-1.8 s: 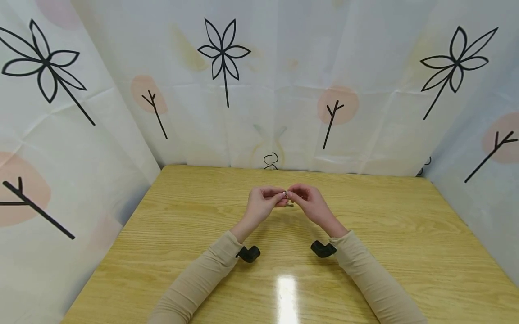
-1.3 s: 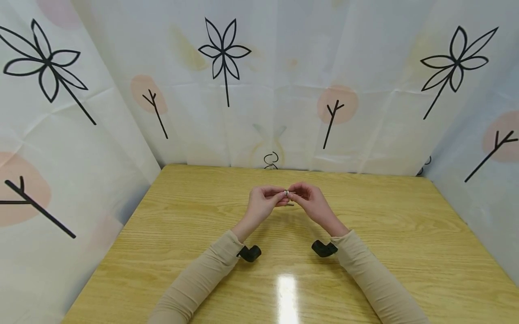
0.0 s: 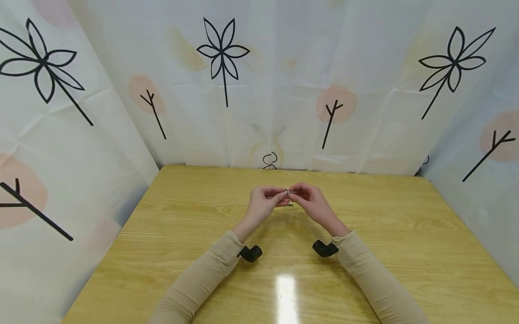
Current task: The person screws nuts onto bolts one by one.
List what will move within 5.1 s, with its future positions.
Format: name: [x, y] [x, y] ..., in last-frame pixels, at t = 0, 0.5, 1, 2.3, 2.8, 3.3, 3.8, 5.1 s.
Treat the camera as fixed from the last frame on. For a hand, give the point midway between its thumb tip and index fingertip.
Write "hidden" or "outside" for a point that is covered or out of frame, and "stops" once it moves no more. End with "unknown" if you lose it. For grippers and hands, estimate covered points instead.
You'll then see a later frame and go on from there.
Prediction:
small silver bolt: [288, 192] [286, 191] [289, 193] [289, 193] [290, 192] [289, 192] [289, 194] [289, 215]
small silver nut: [288, 192] [286, 191] [289, 193] [289, 193] [290, 192] [289, 192] [289, 194] [287, 215]
left hand: [286, 193] [285, 192] [288, 194] [288, 194] [288, 194] [287, 193] [287, 195] [285, 213]
right hand: [287, 194] [287, 192] [289, 194] [287, 195] [288, 194] [288, 194] [287, 195] [293, 215]

